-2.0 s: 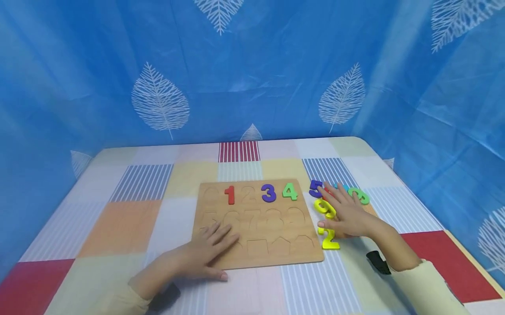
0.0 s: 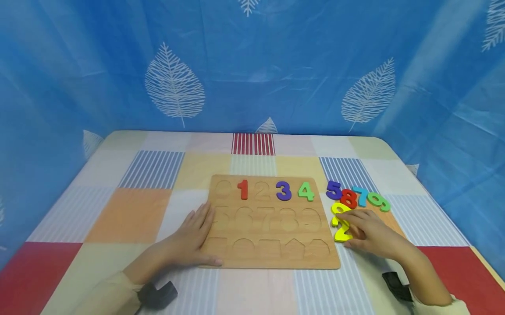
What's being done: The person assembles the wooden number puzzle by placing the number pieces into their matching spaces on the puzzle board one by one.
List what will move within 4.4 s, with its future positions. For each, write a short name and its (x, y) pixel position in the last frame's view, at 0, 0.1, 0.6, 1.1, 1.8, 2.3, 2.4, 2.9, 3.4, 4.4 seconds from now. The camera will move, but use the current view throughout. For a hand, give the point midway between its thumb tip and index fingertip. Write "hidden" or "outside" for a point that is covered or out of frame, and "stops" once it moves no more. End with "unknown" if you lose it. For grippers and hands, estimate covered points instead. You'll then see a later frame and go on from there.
yellow number 2 piece: (342, 229) (339, 222) (299, 184) (274, 175) (264, 181) (263, 189) stops
right hand: (341, 231) (337, 223) (300, 185) (276, 175) (264, 181) (263, 188) (263, 189) (263, 192) (263, 191) (291, 182)

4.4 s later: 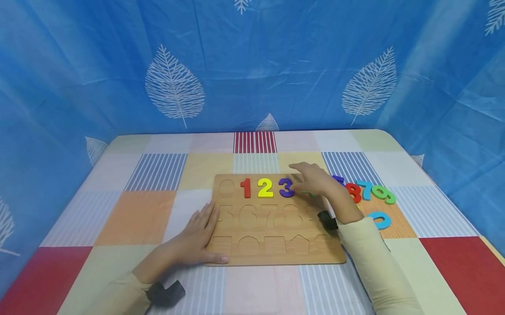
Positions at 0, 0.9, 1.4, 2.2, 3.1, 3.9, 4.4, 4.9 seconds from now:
purple number 5 piece: (339, 181) (337, 184) (337, 183) (327, 181) (273, 189) (226, 213) (223, 215) (222, 215)
right hand: (292, 177) (335, 181) (336, 184) (327, 181) (270, 191) (225, 214) (221, 218) (221, 218)

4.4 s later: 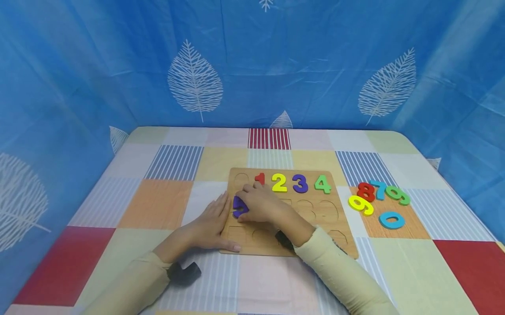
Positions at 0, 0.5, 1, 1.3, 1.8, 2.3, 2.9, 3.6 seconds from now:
right hand: (237, 209) (237, 210) (238, 210) (237, 210) (237, 209) (243, 208) (266, 208) (314, 204)

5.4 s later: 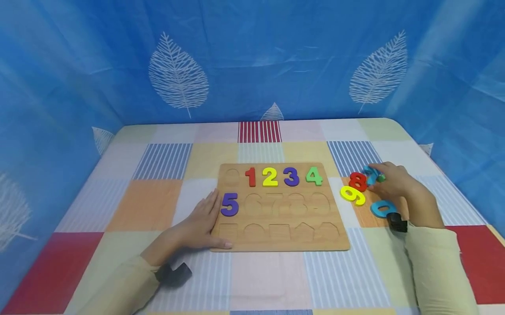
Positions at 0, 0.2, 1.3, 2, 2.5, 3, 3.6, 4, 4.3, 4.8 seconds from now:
light blue number 7 piece: (371, 175) (369, 170) (284, 194) (277, 204) stops
right hand: (373, 177) (369, 173) (283, 196) (275, 206) (274, 208) (274, 212) (273, 213) (274, 211) (274, 210) (278, 207)

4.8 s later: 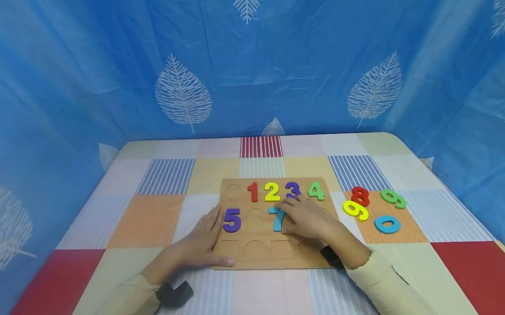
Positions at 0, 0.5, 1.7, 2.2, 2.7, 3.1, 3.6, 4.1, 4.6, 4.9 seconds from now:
red number 8 piece: (360, 196) hidden (360, 195) (360, 195) (360, 194) (360, 192) (337, 192) (308, 213) (301, 219) (300, 219)
right hand: (279, 219) (321, 192) (360, 196) (360, 195) (360, 195) (358, 193) (334, 195) (306, 213) (300, 220) (296, 220)

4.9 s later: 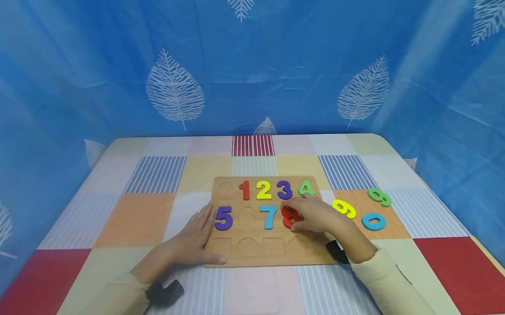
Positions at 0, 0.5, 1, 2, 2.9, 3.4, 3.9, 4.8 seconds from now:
yellow number 9 piece: (344, 208) (344, 208) (344, 208) (344, 208) (342, 207) (341, 209) (337, 206) (315, 211)
right hand: (287, 217) (288, 218) (287, 219) (324, 198) (338, 211) (339, 214) (332, 212) (311, 214)

